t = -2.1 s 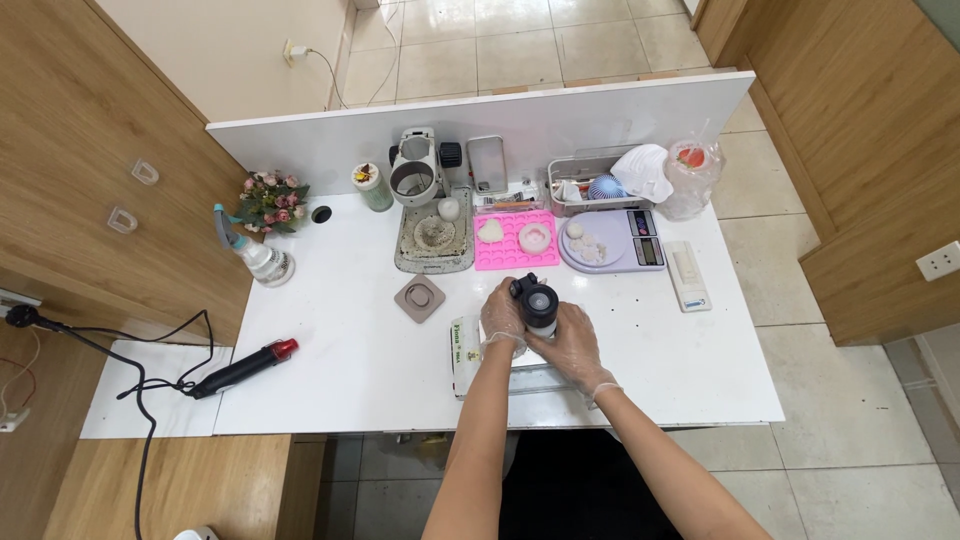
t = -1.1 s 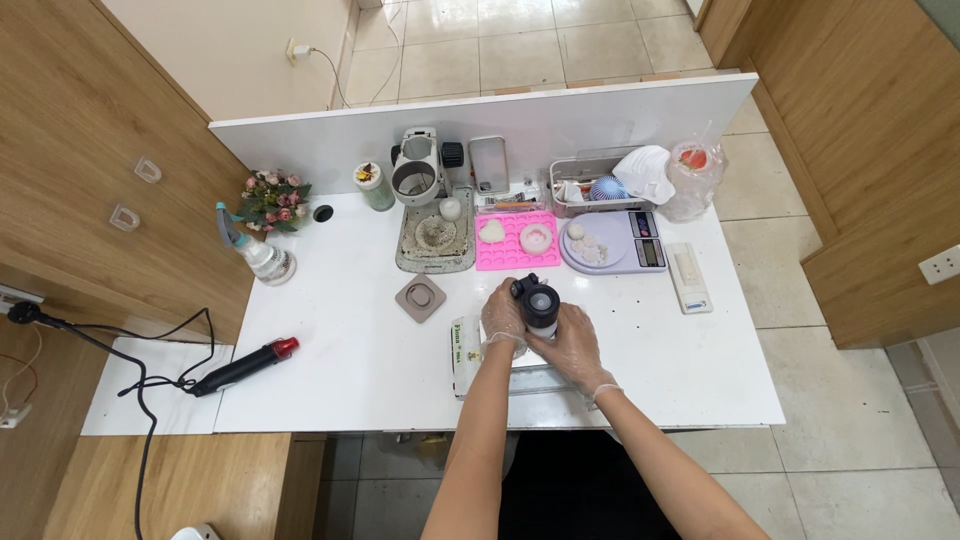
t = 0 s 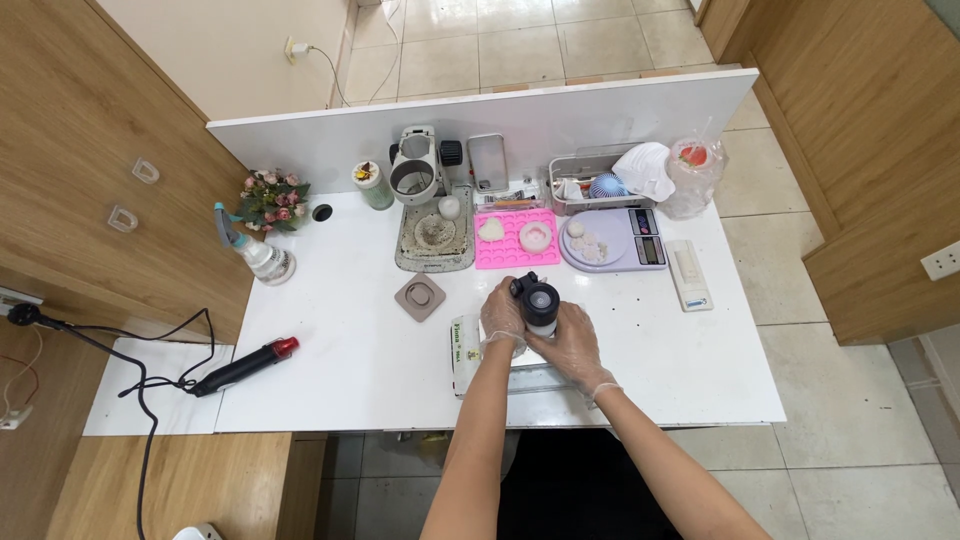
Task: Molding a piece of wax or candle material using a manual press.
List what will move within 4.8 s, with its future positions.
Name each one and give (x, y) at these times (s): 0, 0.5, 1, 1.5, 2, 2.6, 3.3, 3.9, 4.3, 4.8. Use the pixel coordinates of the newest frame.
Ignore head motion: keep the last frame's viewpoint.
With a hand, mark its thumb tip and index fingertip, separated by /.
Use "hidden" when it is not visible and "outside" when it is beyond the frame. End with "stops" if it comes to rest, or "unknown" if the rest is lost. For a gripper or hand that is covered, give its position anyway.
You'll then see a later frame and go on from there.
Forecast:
left hand: (520, 294)/(517, 285) (519, 294)/(517, 284) (519, 296)/(517, 285) (515, 296)/(516, 285) (517, 295)/(515, 287) (519, 295)/(516, 286) (521, 295)/(518, 286) (539, 288)/(520, 291) stops

